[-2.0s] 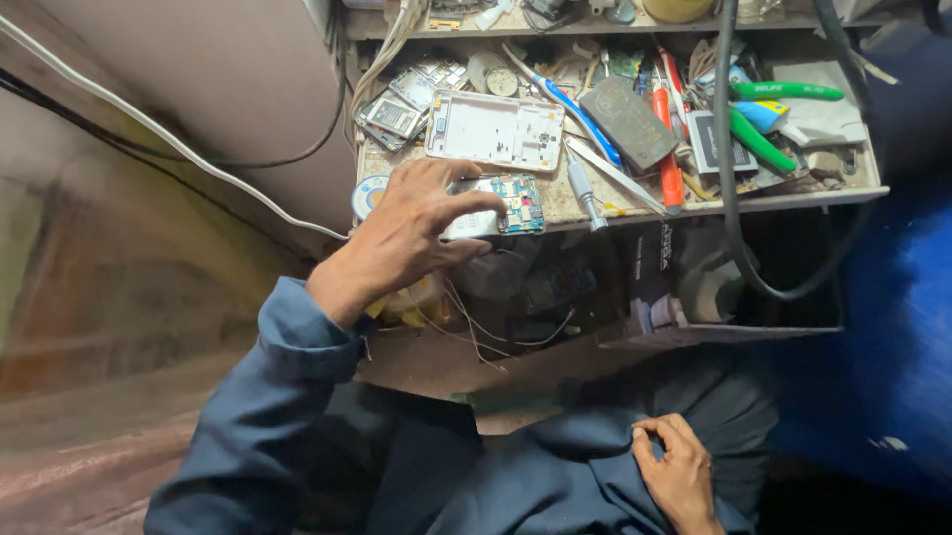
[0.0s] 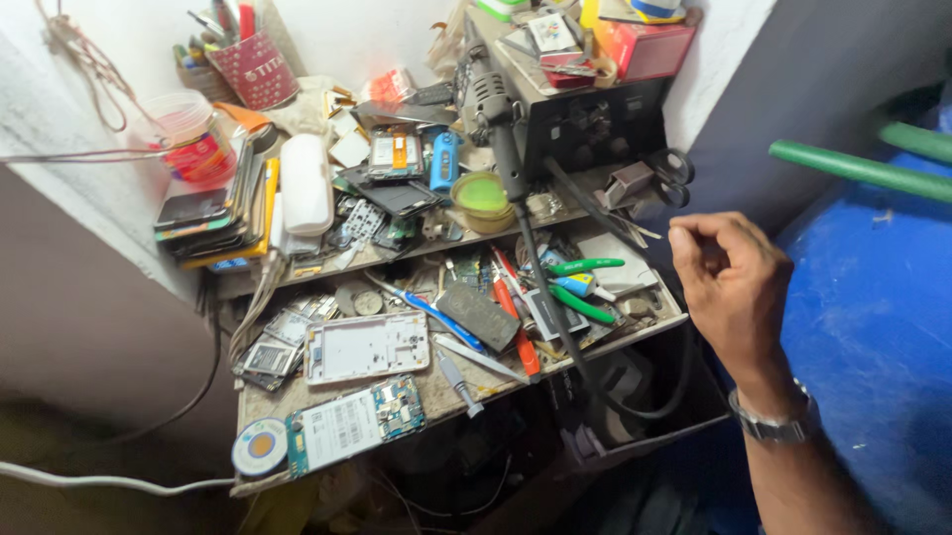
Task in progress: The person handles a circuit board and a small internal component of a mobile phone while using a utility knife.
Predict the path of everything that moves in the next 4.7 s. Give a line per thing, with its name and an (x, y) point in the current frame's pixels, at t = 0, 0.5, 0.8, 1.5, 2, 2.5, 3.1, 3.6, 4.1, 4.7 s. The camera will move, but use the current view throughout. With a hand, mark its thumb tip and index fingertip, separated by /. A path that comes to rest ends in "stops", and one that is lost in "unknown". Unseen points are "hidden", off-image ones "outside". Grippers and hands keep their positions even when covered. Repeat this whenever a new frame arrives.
small white glue bottle: hidden hidden hidden (364, 274) (374, 277) (406, 275) (638, 458) (634, 466) outside outside
right hand: (674, 227)/(681, 226) (642, 239)/(646, 242) (508, 286)/(512, 280) (346, 290)/(381, 264) (376, 289)/(382, 265) (411, 283)/(413, 267) (645, 472)/(640, 444) (639, 479)/(634, 453) outside/(553, 530) outside

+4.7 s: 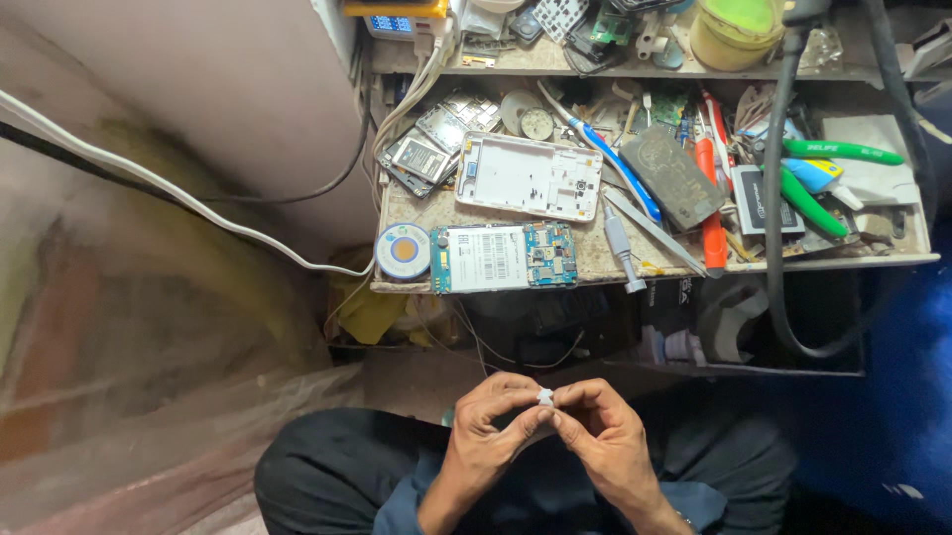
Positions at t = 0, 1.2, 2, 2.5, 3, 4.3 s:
small white glue bottle: (546, 400) (511, 381) (512, 383) (506, 385) (509, 382) (529, 468)
left hand: (546, 415)/(544, 396) (513, 388)/(511, 378) (516, 390)/(512, 380) (517, 392)/(511, 384) (517, 393)/(514, 380) (539, 475)/(535, 465)
right hand: (555, 419)/(558, 401) (650, 408)/(656, 399) (650, 408)/(654, 400) (649, 410)/(652, 402) (647, 409)/(653, 401) (624, 437)/(629, 422)

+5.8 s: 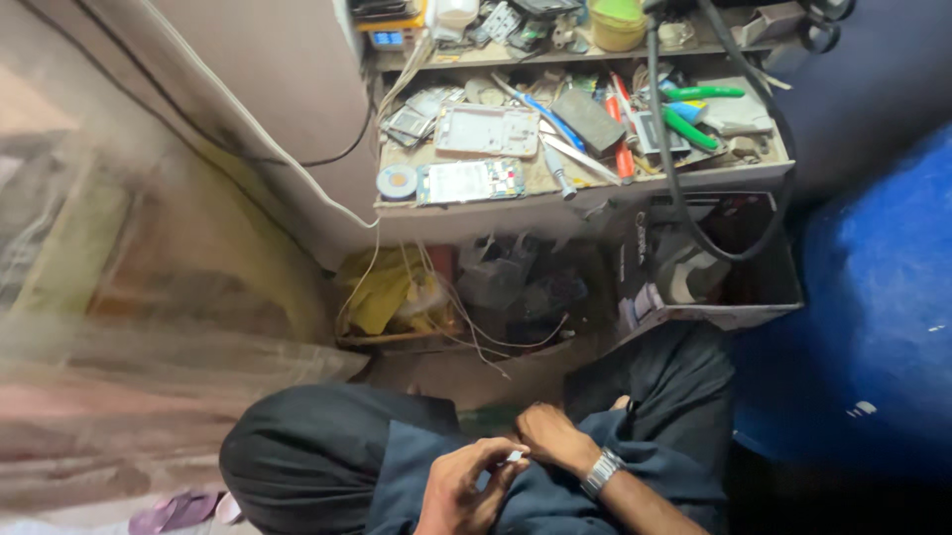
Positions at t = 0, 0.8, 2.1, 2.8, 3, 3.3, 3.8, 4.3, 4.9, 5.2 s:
small white glue bottle: (512, 458) (503, 398) (537, 360) (542, 379) (542, 386) (538, 387) (523, 388) (494, 348) (494, 310) (495, 311)
orange utility knife: (619, 138) (630, 151) (569, 342) (562, 359) (569, 364) (591, 321) (544, 176) (589, 234) (568, 303) (561, 315)
left hand: (523, 466)/(517, 450) (510, 404)/(507, 387) (536, 370)/(537, 349) (543, 380)/(552, 380) (540, 383)/(552, 388) (534, 383)/(545, 388) (521, 391)/(529, 382) (494, 349)/(500, 343) (491, 318)/(497, 307) (489, 314)/(495, 313)
right hand: (512, 436)/(527, 434) (636, 179)/(648, 159) (558, 375)/(554, 356) (551, 379)/(546, 369) (554, 384)/(547, 375) (565, 350)/(567, 348) (547, 191)/(559, 181) (615, 251)/(598, 258) (579, 329)/(573, 300) (574, 329)/(564, 312)

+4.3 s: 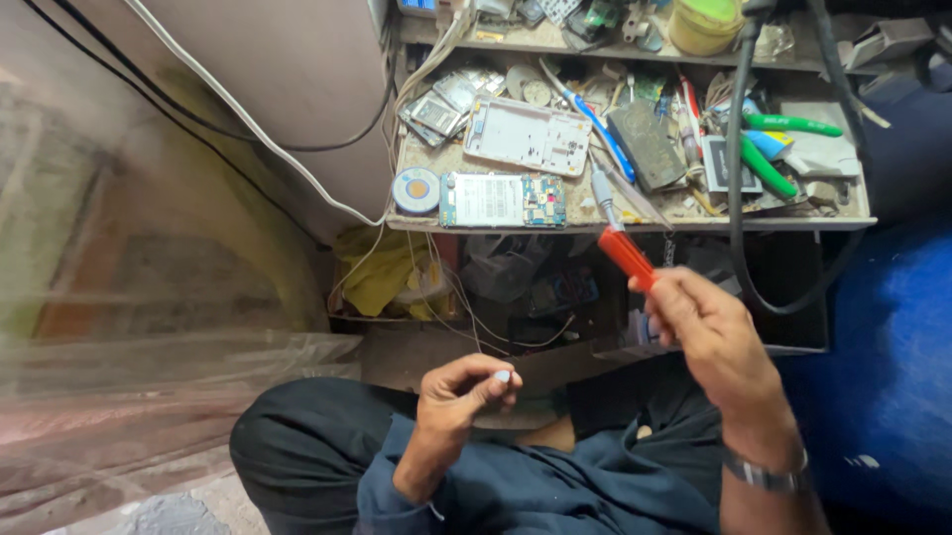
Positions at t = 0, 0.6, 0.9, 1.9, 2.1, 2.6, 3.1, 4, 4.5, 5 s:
small white glue bottle: (501, 377) (506, 336) (506, 337) (512, 340) (513, 341) (512, 343) (512, 344) (496, 322) (598, 194) outside
orange utility knife: (637, 269) (605, 350) (592, 357) (591, 361) (590, 361) (589, 362) (587, 363) (592, 360) (697, 329) (733, 336)
left hand: (502, 379)/(509, 372) (503, 347)/(510, 332) (501, 341)/(507, 337) (506, 341)/(510, 342) (508, 342)/(511, 344) (508, 342)/(509, 345) (508, 343)/(509, 347) (484, 326)/(493, 320) (588, 207)/(583, 207) (543, 7)/outside
right hand: (660, 287)/(635, 289) (607, 373)/(601, 336) (597, 368)/(586, 344) (596, 371)/(586, 349) (596, 372)/(585, 350) (594, 374)/(583, 353) (592, 376)/(583, 353) (599, 371)/(588, 351) (711, 345)/(700, 323) (748, 355)/(738, 333)

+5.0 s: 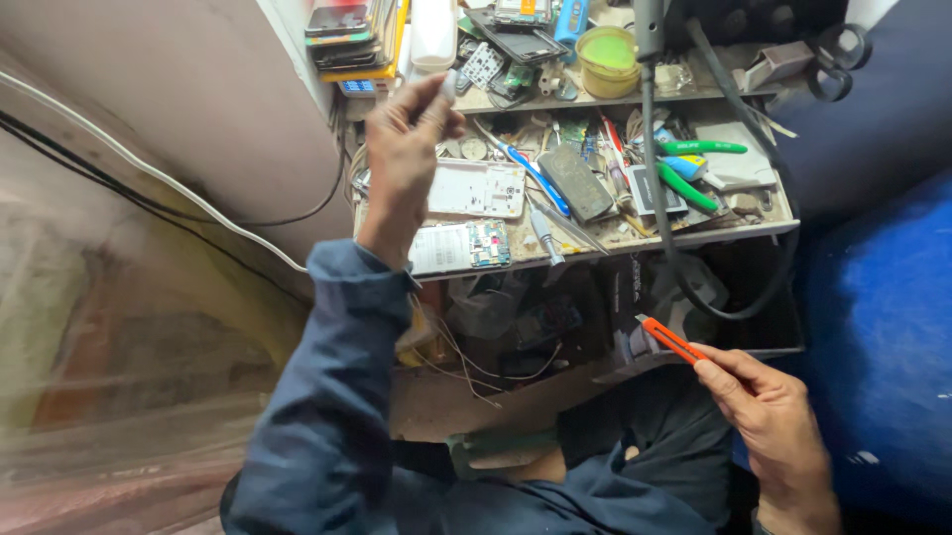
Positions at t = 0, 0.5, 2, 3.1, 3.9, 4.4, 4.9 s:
orange utility knife: (687, 352) (681, 351) (573, 333) (457, 392) (455, 401) (458, 412) (458, 420)
tiny dark phone component: hidden hidden hidden (483, 241) (490, 321) (498, 334) (520, 347)
left hand: (451, 91)/(457, 76) (467, 87)/(460, 86) (500, 322)/(496, 316) (456, 365)/(479, 367) (457, 376)/(479, 378) (460, 387)/(481, 389) (462, 395)/(482, 397)
right hand: (703, 369)/(693, 349) (698, 371)/(690, 354) (590, 355)/(581, 335) (484, 250)/(485, 235) (501, 325)/(492, 308) (506, 338)/(497, 326) (536, 340)/(523, 345)

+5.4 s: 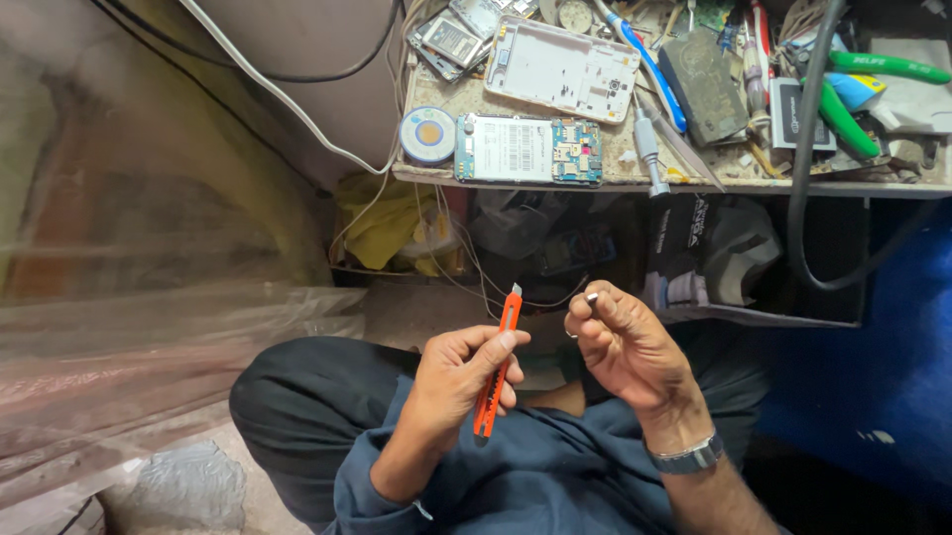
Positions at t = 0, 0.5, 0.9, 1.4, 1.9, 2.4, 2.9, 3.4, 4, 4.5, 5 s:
tiny dark phone component: (592, 297) (593, 305) (589, 306) (589, 299) (584, 303) (591, 306) (584, 305) (578, 306) (564, 302) (543, 297) (535, 299)
left hand: (507, 336)/(527, 337) (507, 337)/(527, 338) (506, 336)/(526, 337) (506, 336)/(526, 337) (505, 337)/(525, 338) (503, 334)/(524, 337) (505, 335)/(524, 336) (506, 335)/(526, 336) (512, 343)/(533, 345) (516, 350)/(535, 354) (516, 351)/(536, 356)
right hand: (608, 296)/(593, 298) (609, 303)/(593, 301) (602, 310)/(590, 298) (605, 298)/(587, 294) (601, 296)/(579, 296) (608, 303)/(586, 294) (603, 302)/(584, 299) (595, 314)/(579, 293) (580, 311)/(566, 292) (557, 305)/(547, 283) (550, 309)/(540, 290)

